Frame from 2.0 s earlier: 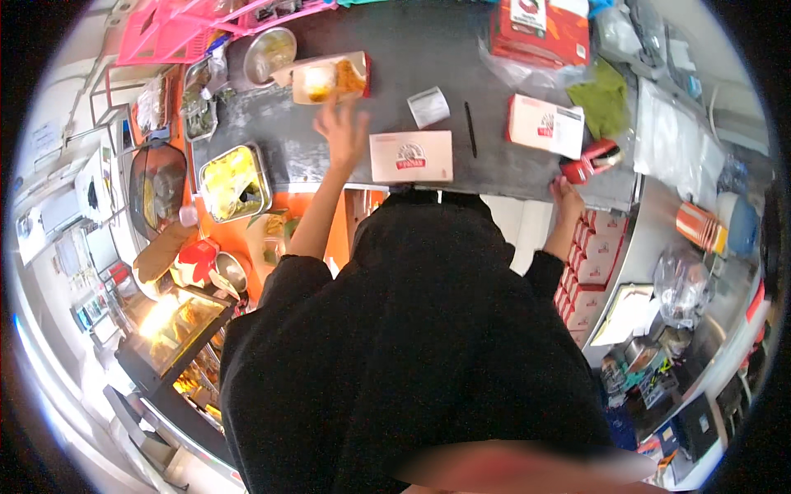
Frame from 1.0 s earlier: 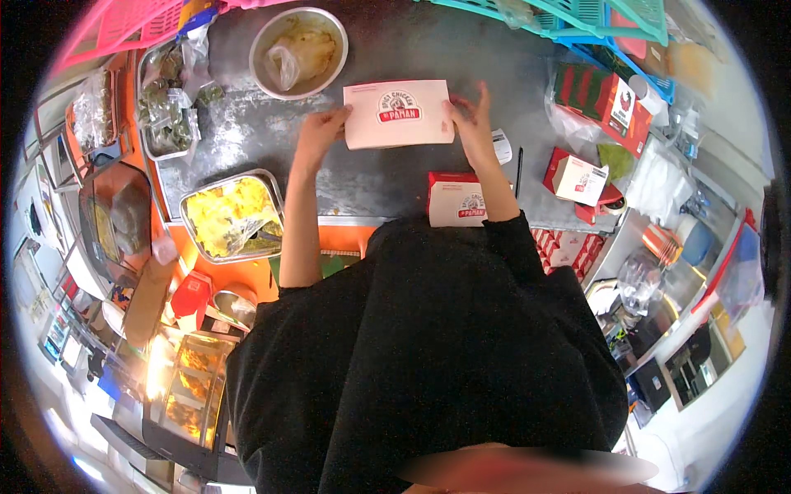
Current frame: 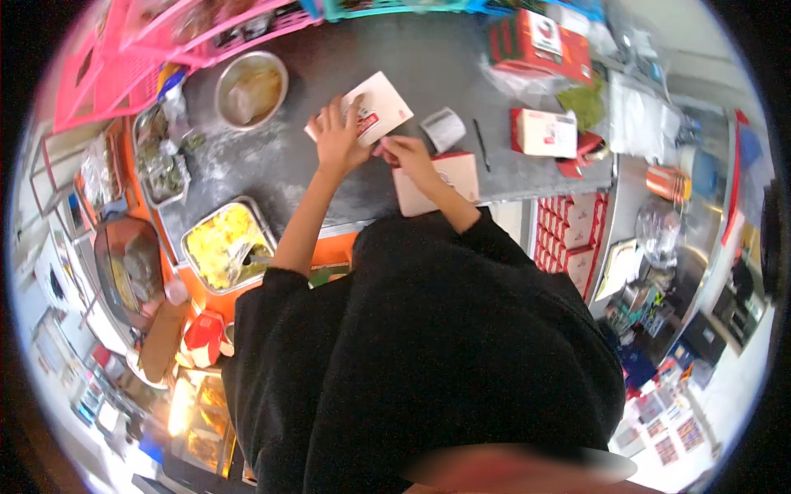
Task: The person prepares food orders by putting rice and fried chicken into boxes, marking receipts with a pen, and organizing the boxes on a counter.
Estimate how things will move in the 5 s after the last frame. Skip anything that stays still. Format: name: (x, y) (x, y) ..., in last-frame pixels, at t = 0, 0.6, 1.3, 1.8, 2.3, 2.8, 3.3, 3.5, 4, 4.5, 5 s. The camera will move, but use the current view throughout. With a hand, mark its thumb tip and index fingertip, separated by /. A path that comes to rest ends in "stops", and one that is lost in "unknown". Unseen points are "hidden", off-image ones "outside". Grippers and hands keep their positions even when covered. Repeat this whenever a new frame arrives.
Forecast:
pink chicken meal box: (366, 111) (482, 192) (491, 193) (491, 193) (491, 193) (491, 193) (439, 190) (426, 181) (447, 171) (482, 113) (482, 113)
pink chicken meal box: (439, 183) (439, 183) (439, 183) (439, 183) hidden hidden hidden hidden (438, 196) (467, 127) (467, 127)
white paper receipt: (442, 128) (442, 128) (484, 122) (566, 198) (526, 185) (502, 182) (467, 181) (457, 175) (480, 171) (514, 121) (514, 121)
black pen: (481, 144) (481, 144) (481, 144) (481, 144) (481, 144) (481, 144) (481, 144) (481, 144) (486, 120) (510, 202) (443, 227)
left hand: (375, 144)/(364, 97) (437, 210)/(465, 170) (492, 131)/(457, 80) (557, 205)/(562, 169) (517, 193)/(514, 153) (496, 193)/(495, 146) (463, 149)/(458, 137) (433, 130)/(422, 118) (428, 175)/(413, 159) (416, 166)/(393, 160) (382, 282)/(373, 296)
right hand: (386, 136)/(380, 153) (530, 185)/(534, 175) (568, 170)/(559, 164) (575, 163)/(588, 167) (567, 164)/(562, 157) (491, 213)/(477, 220) (463, 202)/(454, 214) (460, 197)/(461, 201) (482, 128)/(489, 125) (516, 213)/(498, 188) (430, 247)/(439, 247)

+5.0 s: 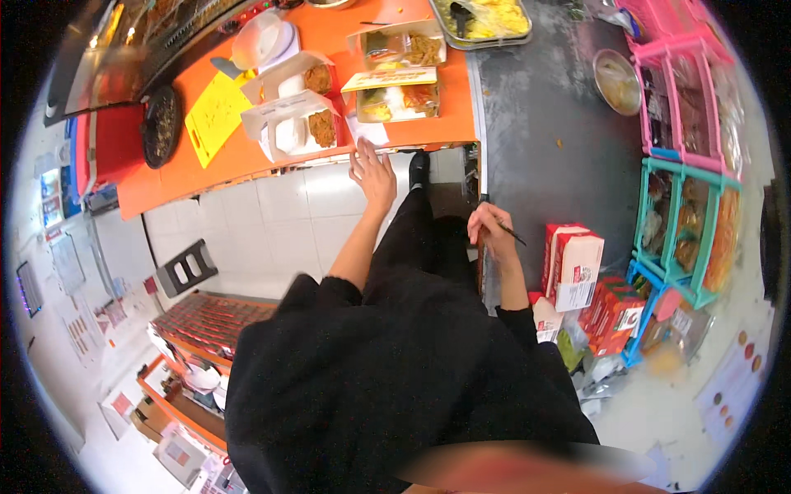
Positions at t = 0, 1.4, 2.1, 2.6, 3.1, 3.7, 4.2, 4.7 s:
black pen: (507, 230) (527, 146) (525, 156) (529, 160) (517, 143) stops
white paper receipt: (368, 131) (514, 118) stops
white and yellow 'joy in every bite' box: (395, 95) (395, 95) (395, 95) (395, 95) (393, 92) (411, 126) (414, 124) (415, 119)
left hand: (387, 154)/(367, 141) (501, 148)/(508, 106) (500, 147)/(507, 105) (501, 148)/(506, 106) (372, 109)/(352, 84) (367, 122)/(382, 110) (389, 152)/(414, 109) (405, 143)/(416, 101)
right hand: (474, 214)/(471, 224) (526, 128)/(516, 128) (518, 129)/(516, 133) (527, 135)/(525, 136) (447, 98)/(448, 71) (445, 133)/(451, 113) (419, 156)/(414, 101) (506, 316)/(511, 320)

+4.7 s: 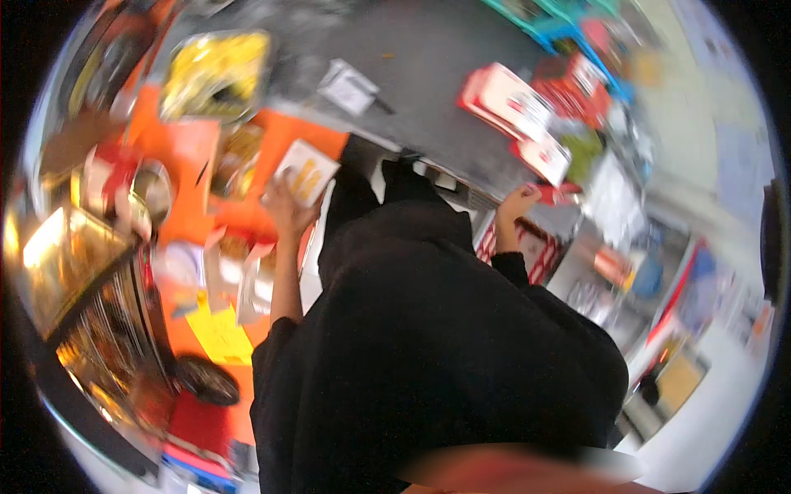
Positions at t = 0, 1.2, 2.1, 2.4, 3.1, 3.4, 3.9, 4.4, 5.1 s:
white and yellow 'joy in every bite' box: (304, 173) (453, 141) (440, 130) stops
white and yellow 'joy in every bite' box: (235, 158) (235, 158) (235, 158) (235, 158) (279, 166) (285, 168) (285, 164) (327, 133) (469, 139)
left hand: (321, 193)/(288, 169) (461, 165)/(478, 133) (303, 150)/(282, 149) (197, 224)/(204, 213) (251, 188)/(261, 182) (289, 190)/(250, 167) (310, 191)/(277, 154) (340, 159)/(325, 118) (429, 154)/(467, 119)
right hand: (518, 184)/(524, 182) (460, 174)/(456, 172) (547, 195)/(544, 190) (441, 119)/(444, 97) (315, 126)/(316, 98) (311, 148)/(312, 96) (306, 183)/(272, 158) (344, 160)/(346, 171) (542, 207)/(542, 210)

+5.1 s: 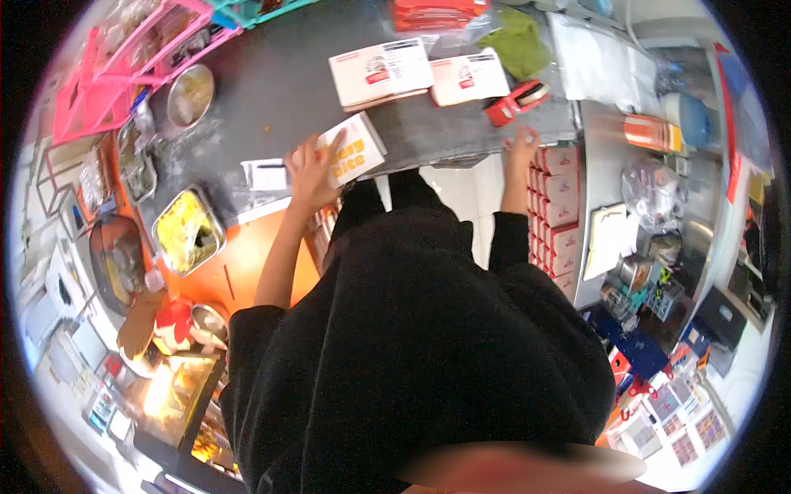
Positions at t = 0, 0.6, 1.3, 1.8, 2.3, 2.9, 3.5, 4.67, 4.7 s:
black pen: (274, 165) (274, 165) (274, 165) (274, 165) (274, 165) (274, 165) (274, 165) (241, 196) (239, 207)
white paper receipt: (265, 174) (265, 174) (226, 164) (418, 162) (366, 139) (339, 148) (353, 147) (290, 102) (290, 102)
white and yellow 'joy in every bite' box: (374, 138) hidden hidden hidden hidden hidden (358, 182) (296, 122) (296, 122)
white and yellow 'joy in every bite' box: (346, 152) (337, 149) (323, 155) (323, 155) (323, 155) (333, 159) (347, 154) (285, 104) (285, 104)
left hand: (347, 178)/(343, 130) (355, 172)/(355, 132) (243, 164)/(220, 160) (406, 177)/(404, 137) (370, 152)/(350, 104) (326, 121)/(316, 105) (283, 133)/(278, 131) (345, 351)/(349, 354) (343, 355)/(347, 359)
right hand: (518, 126)/(524, 128) (505, 122)/(503, 118) (359, 127)/(347, 120) (491, 125)/(511, 123) (497, 123)/(492, 121) (352, 175)/(347, 194) (402, 143)/(390, 149) (248, 193)/(246, 194) (247, 208)/(244, 207)

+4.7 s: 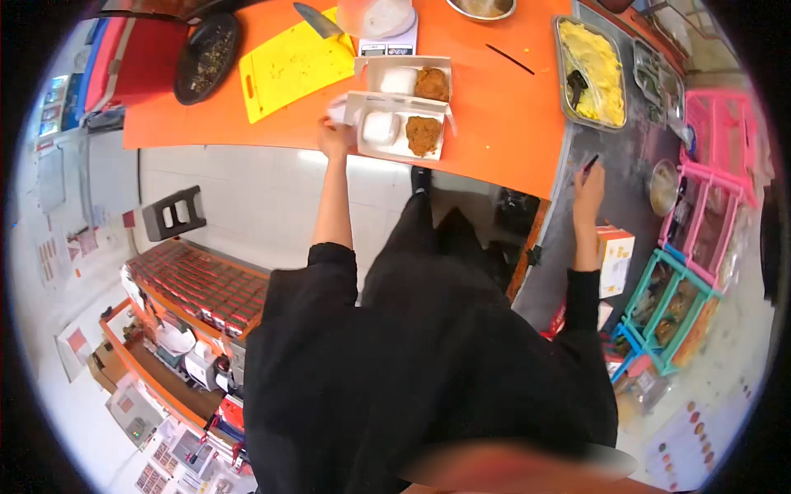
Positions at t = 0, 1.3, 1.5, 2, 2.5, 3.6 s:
black pen: (590, 165) (540, 143) (540, 147) (544, 149) (532, 140) (532, 140)
white paper receipt: (337, 112) (527, 113) (527, 114) (524, 115) (531, 121) (531, 121)
left hand: (334, 118)/(322, 118) (518, 143)/(515, 103) (518, 145)/(516, 105) (518, 147)/(513, 104) (508, 136)/(503, 103) (256, 129)/(258, 91)
right hand: (584, 171)/(587, 173) (522, 122)/(523, 128) (525, 126)/(525, 131) (528, 128)/(527, 134) (561, 133)/(563, 119) (237, 95)/(236, 66)

